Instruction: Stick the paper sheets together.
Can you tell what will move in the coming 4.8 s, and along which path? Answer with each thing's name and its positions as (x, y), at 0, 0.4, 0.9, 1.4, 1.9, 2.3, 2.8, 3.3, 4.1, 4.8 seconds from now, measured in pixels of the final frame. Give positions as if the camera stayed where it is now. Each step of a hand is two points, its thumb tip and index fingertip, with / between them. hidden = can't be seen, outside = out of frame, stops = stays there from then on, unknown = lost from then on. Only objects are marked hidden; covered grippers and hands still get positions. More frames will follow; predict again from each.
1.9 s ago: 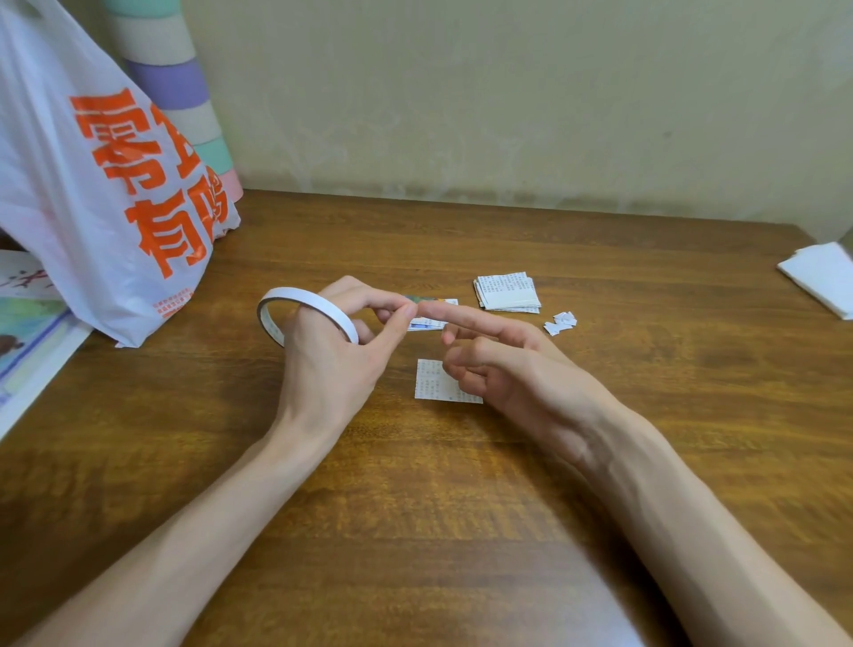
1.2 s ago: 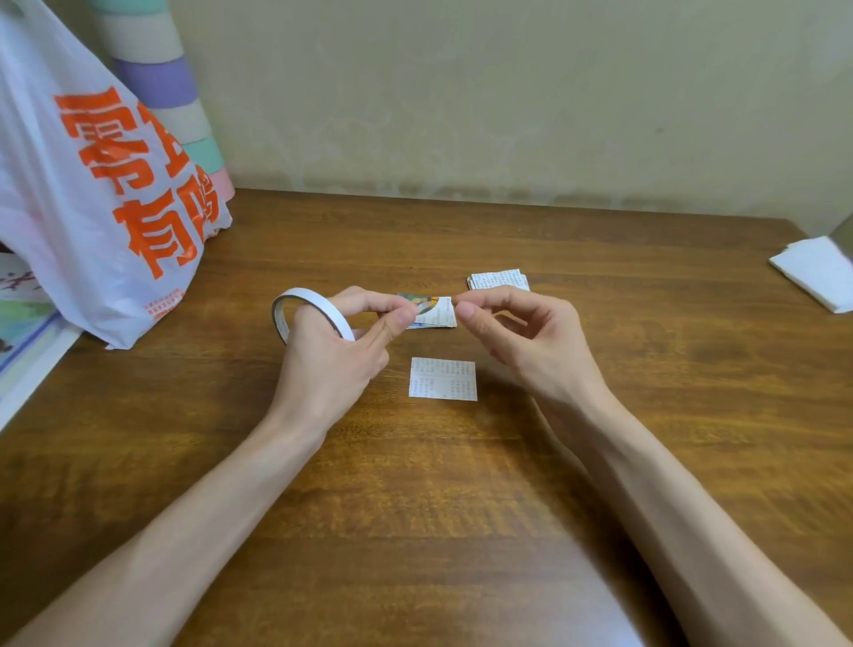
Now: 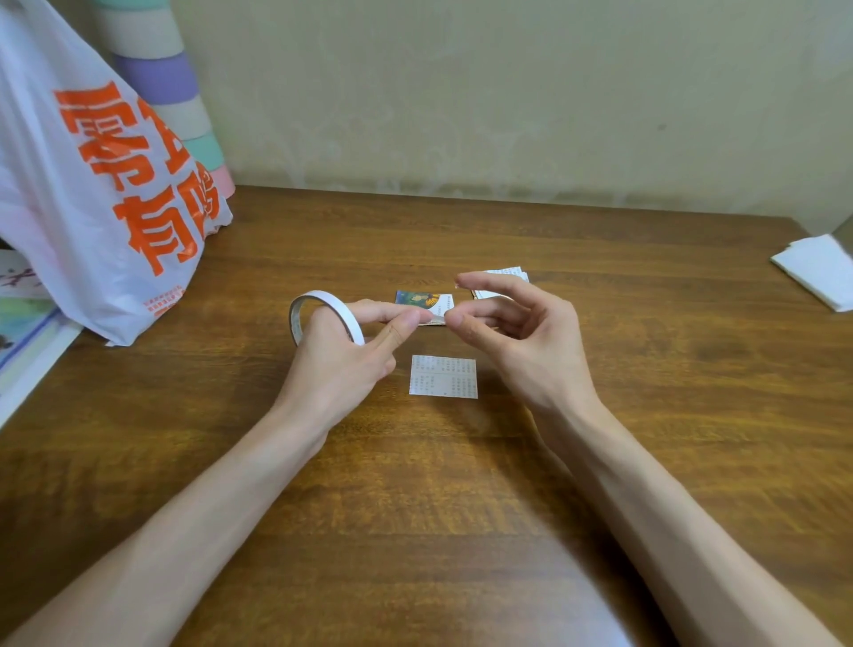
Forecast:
white tape roll: (327, 320) (330, 320) (345, 335) (348, 336) (350, 336) (351, 337) (353, 334) (351, 336) (335, 334) (305, 317)
left hand: (413, 309)/(424, 315) (426, 365)/(439, 317) (438, 384)/(444, 321) (441, 387)/(433, 355) (441, 387)/(433, 356) (441, 387)/(437, 354) (442, 387)/(434, 359) (443, 387)/(428, 362) (436, 384)/(427, 329) (419, 311)/(417, 299)
right hand: (452, 319)/(460, 286) (461, 315)/(474, 279) (467, 338)/(467, 315) (471, 341)/(471, 316) (477, 342)/(477, 315) (476, 341)/(477, 314) (487, 341)/(489, 314) (446, 353)/(455, 306) (467, 345)/(459, 312) (460, 359)/(421, 310)

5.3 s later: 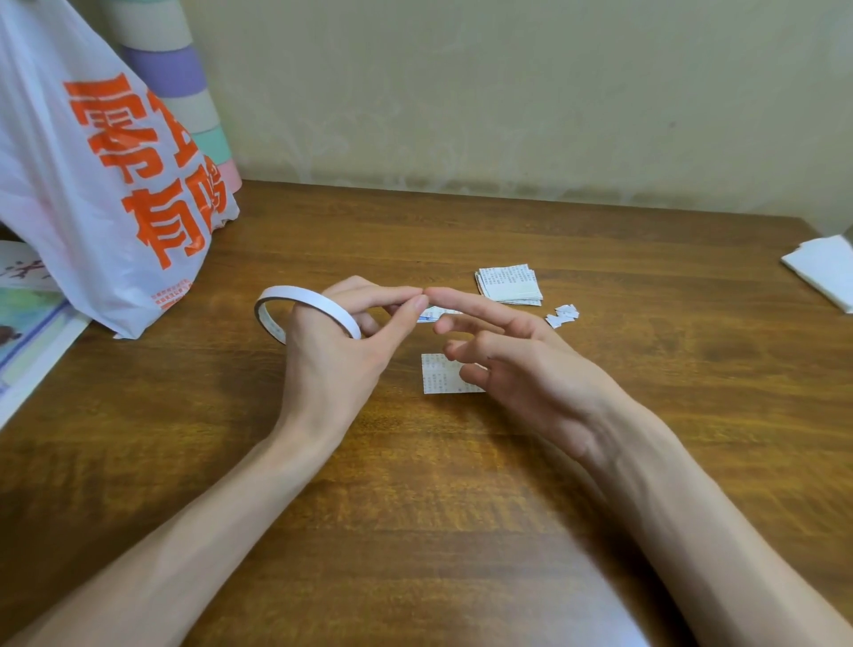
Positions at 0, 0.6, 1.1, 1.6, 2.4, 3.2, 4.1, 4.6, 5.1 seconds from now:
right hand: (455, 358)/(422, 304) (448, 361)/(421, 298) (444, 361)/(421, 285) (447, 350)/(426, 279) (447, 358)/(415, 286) (449, 352)/(417, 288) (457, 344)/(432, 290) (461, 330)/(433, 292) (463, 326)/(436, 292)

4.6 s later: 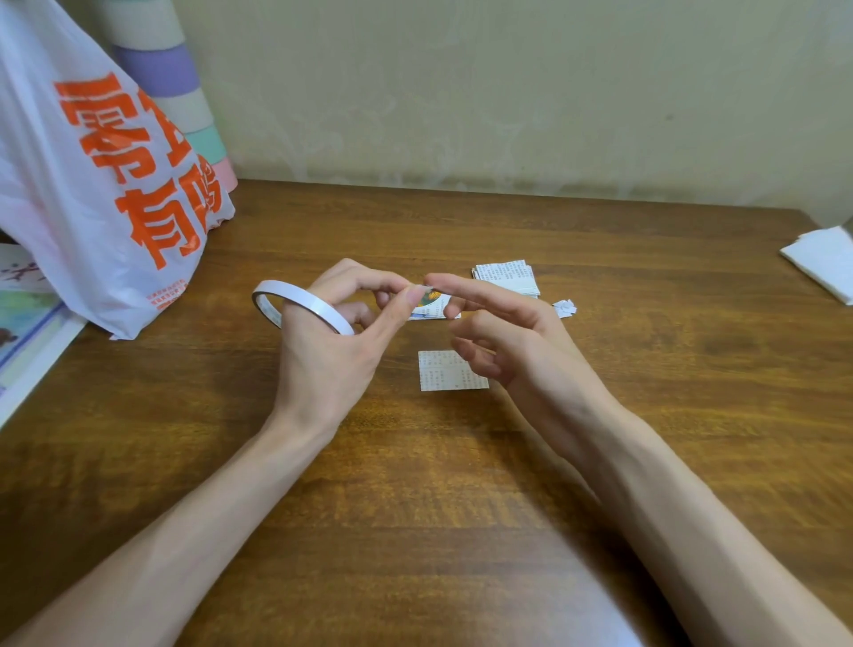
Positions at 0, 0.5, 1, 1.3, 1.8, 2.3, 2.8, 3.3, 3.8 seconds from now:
white tape roll: (304, 307) (302, 307) (300, 306) (301, 307) (300, 308) (308, 311) (307, 306) (315, 305) (324, 308)
small piece of clear tape: (428, 288) (426, 283) (430, 280) (427, 286) (424, 291) (433, 300) (467, 319) (464, 336) hidden
left hand: (416, 290)/(411, 294) (411, 286)/(408, 289) (408, 285)/(403, 287) (412, 289)/(407, 291) (412, 293)/(409, 293) (423, 302)/(418, 301) (417, 306)/(409, 275) (434, 324)/(428, 293) (418, 313)/(420, 325)
right hand: (457, 326)/(428, 289) (459, 322)/(431, 288) (468, 313)/(443, 286) (471, 311)/(446, 286) (461, 299)/(461, 285) (444, 307)/(447, 307) (475, 313)/(479, 317) (471, 332)/(467, 305) (461, 355)/(455, 325)

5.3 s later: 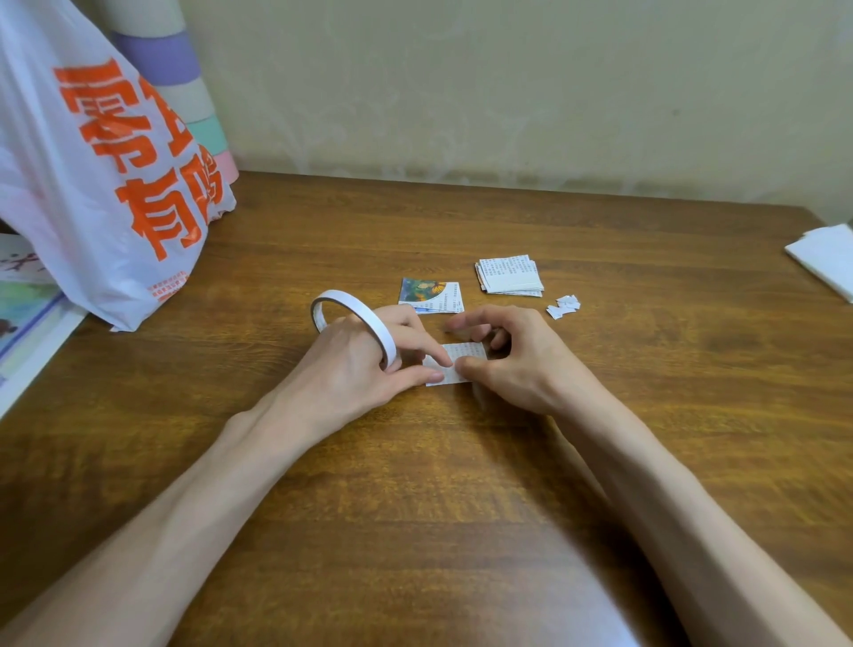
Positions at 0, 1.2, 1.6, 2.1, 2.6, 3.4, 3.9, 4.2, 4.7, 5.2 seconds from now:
white tape roll: (355, 324) (360, 326) (360, 326) (356, 328) (341, 321) (329, 313) (308, 303) (307, 301) (311, 299) (325, 305)
paper sheet with colorful picture and text: (431, 295) (431, 295) (431, 295) (431, 295) (431, 295) (431, 295) (425, 292) (423, 294) (427, 302) (455, 322)
left hand: (441, 375)/(450, 364) (436, 374)/(445, 372) (435, 375)/(445, 372) (436, 375)/(445, 372) (446, 372)/(430, 361) (434, 351)/(422, 335) (395, 300)/(397, 304) (393, 300)/(395, 298) (408, 299)/(403, 310) (427, 310)/(415, 339)
right hand: (460, 359)/(445, 325) (460, 355)/(458, 319) (457, 346)/(459, 319) (463, 355)/(465, 317) (461, 346)/(469, 328) (466, 314)/(468, 305) (428, 297)/(435, 274) (428, 298)/(437, 288) (433, 310)/(432, 307) (469, 309)/(479, 326)

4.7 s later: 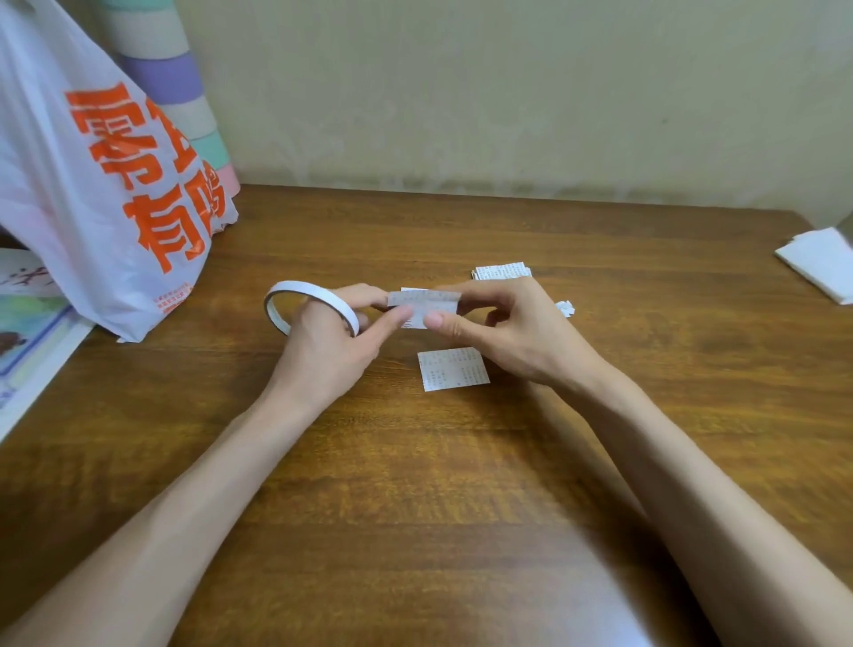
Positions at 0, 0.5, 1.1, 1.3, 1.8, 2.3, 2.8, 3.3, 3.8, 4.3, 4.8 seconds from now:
white tape roll: (312, 308) (326, 314) (309, 307) (312, 309) (330, 322) stops
paper sheet with colorful picture and text: (424, 310) (451, 328) (453, 362) (453, 364) (453, 366) (451, 367) stops
left hand: (406, 307)/(401, 317) (424, 318)/(413, 346) (402, 315)/(401, 321) (406, 321)/(406, 324) (419, 360)/(419, 349) (429, 360)/(421, 348) (431, 359)/(422, 345) (439, 364)/(423, 345) stops
right hand: (430, 317)/(429, 314) (465, 315)/(475, 332) (463, 342)/(464, 333) (463, 345)/(463, 335) (463, 347)/(462, 341) (462, 347)/(463, 341) (432, 354)/(454, 329) (446, 342)/(463, 327) (428, 358)/(456, 324) (477, 355)/(467, 326) (447, 342)/(460, 317)

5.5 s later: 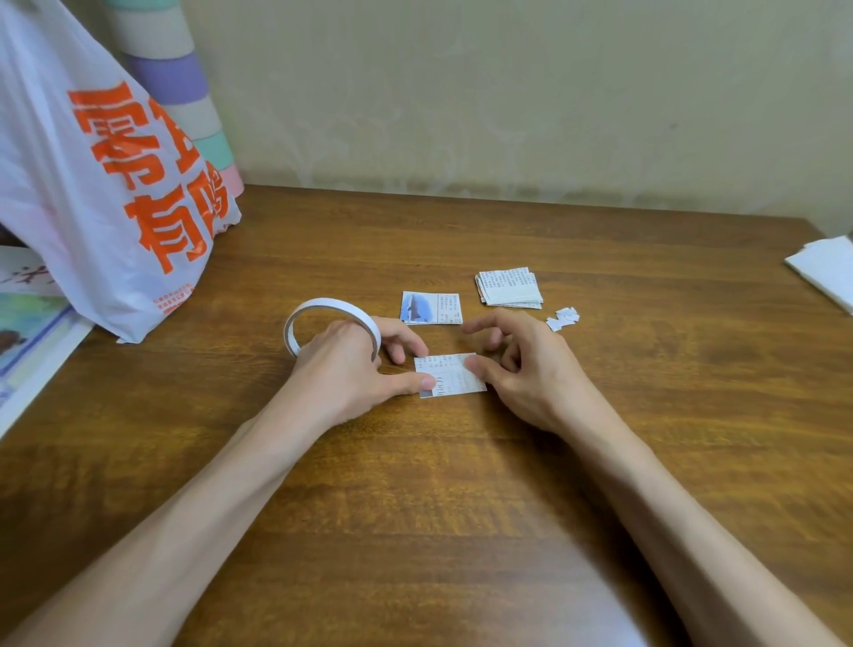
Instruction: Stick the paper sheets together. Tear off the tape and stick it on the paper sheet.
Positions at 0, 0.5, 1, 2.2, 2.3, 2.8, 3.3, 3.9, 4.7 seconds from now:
white tape roll: (332, 330) (330, 334) (317, 322) (337, 326) (340, 327) (353, 333) (335, 329) (340, 327) (377, 349)
paper sheet with colorful picture and text: (450, 375) (449, 377) (438, 335) (441, 339) (441, 340) (447, 330) (437, 319) (465, 296) (509, 281)
left hand: (439, 377)/(426, 352) (435, 381)/(424, 356) (415, 324)/(415, 326) (433, 317)/(430, 342) (435, 319)/(430, 347) (432, 335)/(435, 346) (429, 316)/(433, 335) (424, 348)/(409, 308) (436, 380)/(410, 413)
right hand: (467, 358)/(462, 333) (447, 390)/(468, 368) (461, 333)/(467, 340) (449, 319)/(475, 360) (446, 314)/(478, 361) (449, 321)/(456, 342) (449, 324)/(449, 329) (494, 300)/(492, 295) (396, 325)/(406, 348)

